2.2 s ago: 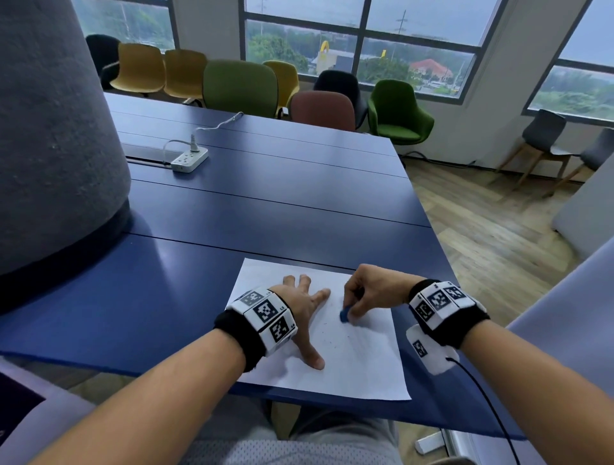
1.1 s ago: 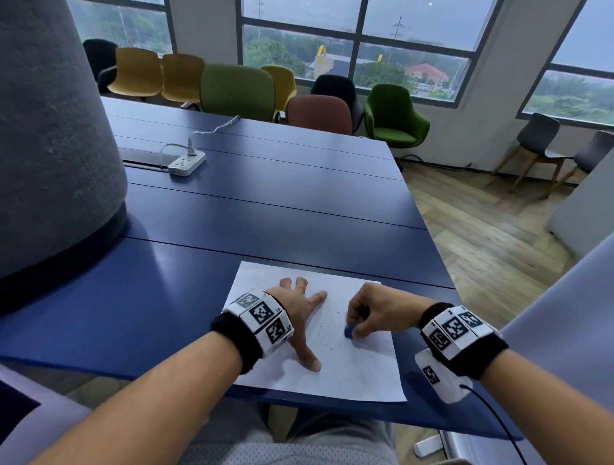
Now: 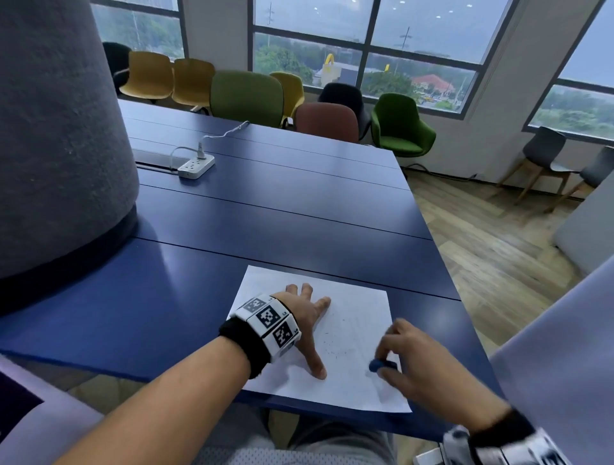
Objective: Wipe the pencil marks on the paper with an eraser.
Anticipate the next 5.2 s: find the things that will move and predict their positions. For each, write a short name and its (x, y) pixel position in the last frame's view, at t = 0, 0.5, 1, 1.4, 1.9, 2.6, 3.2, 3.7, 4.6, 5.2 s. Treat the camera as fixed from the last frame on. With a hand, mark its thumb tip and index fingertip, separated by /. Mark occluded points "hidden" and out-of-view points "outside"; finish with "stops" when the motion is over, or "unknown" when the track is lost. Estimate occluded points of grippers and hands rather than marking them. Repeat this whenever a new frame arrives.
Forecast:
small blue eraser: (380, 365) (387, 413) (389, 419) (390, 420) (394, 420) (395, 420) (394, 416) (363, 311) (355, 306) (356, 310)
left hand: (320, 376)/(327, 296) (375, 385)/(360, 338) (329, 348)/(290, 310) (326, 366)/(300, 314) (383, 370)/(361, 314) (365, 368)/(353, 321) (345, 368)/(344, 306) (342, 370)/(341, 299) stops
right hand: (372, 370)/(377, 368) (375, 420)/(384, 418) (378, 425)/(386, 422) (382, 428)/(371, 405) (381, 431)/(388, 426) (383, 435)/(391, 428) (384, 423)/(389, 423) (362, 315)/(367, 312) (359, 312)/(361, 308) (357, 319)/(362, 314)

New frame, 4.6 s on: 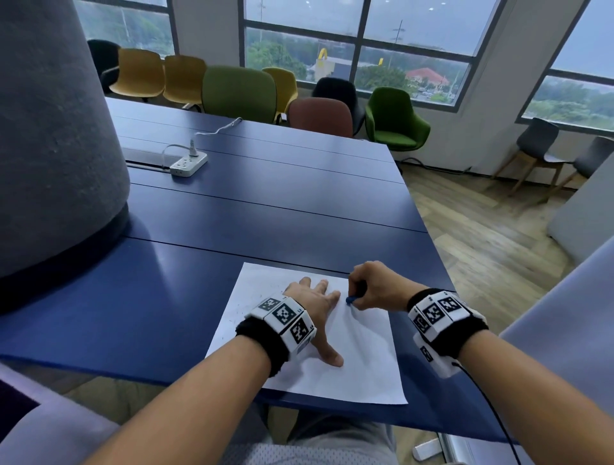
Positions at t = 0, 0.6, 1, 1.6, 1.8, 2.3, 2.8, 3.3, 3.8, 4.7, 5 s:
small blue eraser: (350, 300) (351, 304) (356, 302) (363, 302) (364, 302) (357, 321) (347, 308) (350, 321) (360, 347) (362, 365) (363, 362)
right hand: (355, 307)/(356, 302) (353, 314)/(357, 308) (358, 306)/(360, 303) (363, 304)/(372, 308) (364, 303)/(374, 309) (356, 319)/(368, 324) (347, 310)/(356, 314) (353, 324)/(361, 326) (361, 351)/(370, 345) (361, 362)/(374, 361) (362, 363)/(377, 364)

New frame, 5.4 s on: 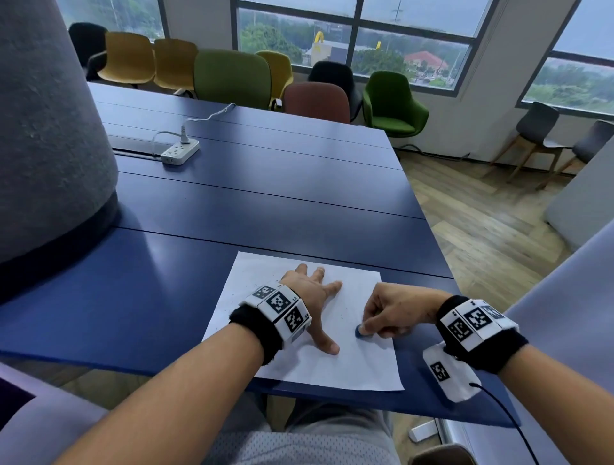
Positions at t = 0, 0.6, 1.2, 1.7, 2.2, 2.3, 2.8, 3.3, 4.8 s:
small blue eraser: (360, 332) (356, 308) (363, 311) (366, 314) (361, 324) (357, 320) (359, 350) (366, 335) (361, 308)
right hand: (360, 336)/(375, 341) (354, 312)/(368, 316) (361, 312)/(377, 317) (364, 316)/(377, 323) (359, 321)/(373, 325) (355, 319)/(369, 325) (356, 345)/(372, 350) (365, 339)/(381, 344) (360, 310)/(376, 316)

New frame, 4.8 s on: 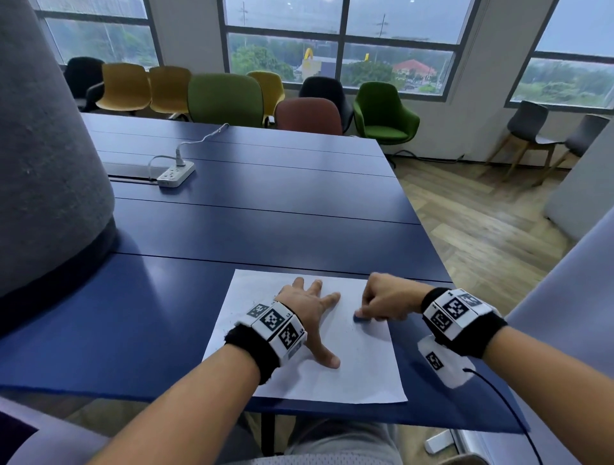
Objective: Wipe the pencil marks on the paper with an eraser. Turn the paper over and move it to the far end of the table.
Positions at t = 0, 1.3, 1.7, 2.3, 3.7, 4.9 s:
white sheet of paper: (304, 334) (304, 334) (304, 334) (304, 334) (304, 334) (299, 289)
small blue eraser: (360, 318) (352, 339) (359, 309) (370, 351) hidden (396, 284)
left hand: (335, 366)/(338, 291) (336, 366)/(337, 290) (335, 366)/(335, 290) (337, 366)/(335, 290) (344, 347)/(331, 296) (230, 240)/(226, 244)
right hand: (359, 320)/(376, 326) (350, 341)/(366, 344) (359, 312)/(376, 314) (370, 348)/(383, 350) (365, 300)/(359, 277) (376, 260)/(379, 254)

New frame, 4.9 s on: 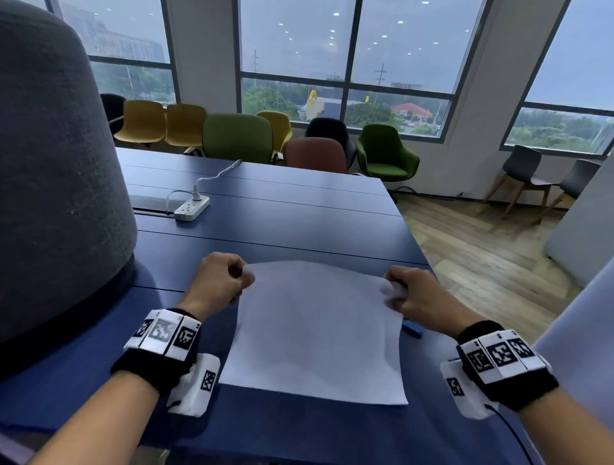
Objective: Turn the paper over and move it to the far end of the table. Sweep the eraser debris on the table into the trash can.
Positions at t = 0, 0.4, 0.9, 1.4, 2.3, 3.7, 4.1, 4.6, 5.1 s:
white sheet of paper: (317, 332) (317, 304) (321, 277) (322, 270) (327, 270) stops
small blue eraser: (413, 329) (413, 329) (413, 329) (413, 329) (377, 274) (375, 283) stops
left hand: (249, 279)/(245, 284) (242, 257)/(240, 261) (243, 243)/(242, 246) (249, 235)/(246, 238) (285, 238)/(282, 237) (322, 382)/(290, 336) (255, 316)/(222, 293) (395, 367)/(353, 337) (270, 358)/(209, 355)
right hand: (391, 303)/(394, 298) (397, 287)/(400, 283) (403, 274)/(403, 266) (390, 276)/(400, 248) (377, 278)/(378, 273) (382, 394)/(381, 368) (380, 406)/(387, 388) (391, 415)/(391, 397) (391, 411)/(405, 382)

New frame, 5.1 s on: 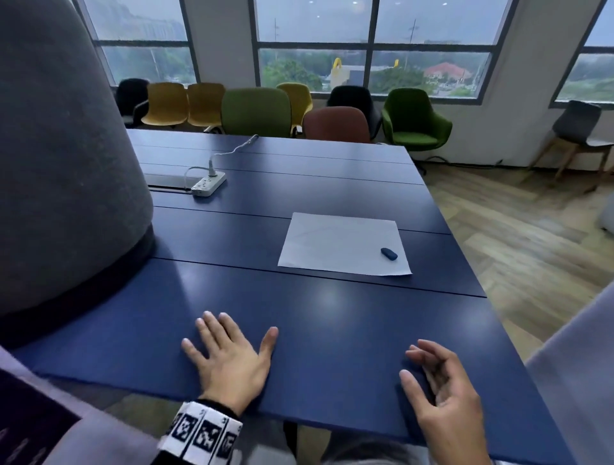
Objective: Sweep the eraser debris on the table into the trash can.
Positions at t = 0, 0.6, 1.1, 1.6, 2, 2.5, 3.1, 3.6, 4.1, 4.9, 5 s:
left hand: (276, 323)/(222, 321) (262, 319)/(212, 307) (382, 305)/(360, 306) (350, 327)/(311, 294) (408, 308)/(379, 288) (402, 330)/(347, 316) (359, 343)/(298, 337) (409, 282)/(392, 286) (386, 325)/(354, 290) (447, 343)/(395, 304) (521, 357)/(442, 319)
right hand: (399, 378)/(412, 351) (418, 377)/(419, 354) (413, 374)/(415, 354) (414, 377)/(409, 361) (430, 378)/(419, 362) (454, 373)/(427, 359) (507, 385)/(464, 353) (395, 374)/(390, 343) (385, 374)/(403, 359) (530, 415)/(536, 366) (536, 415)/(540, 367)

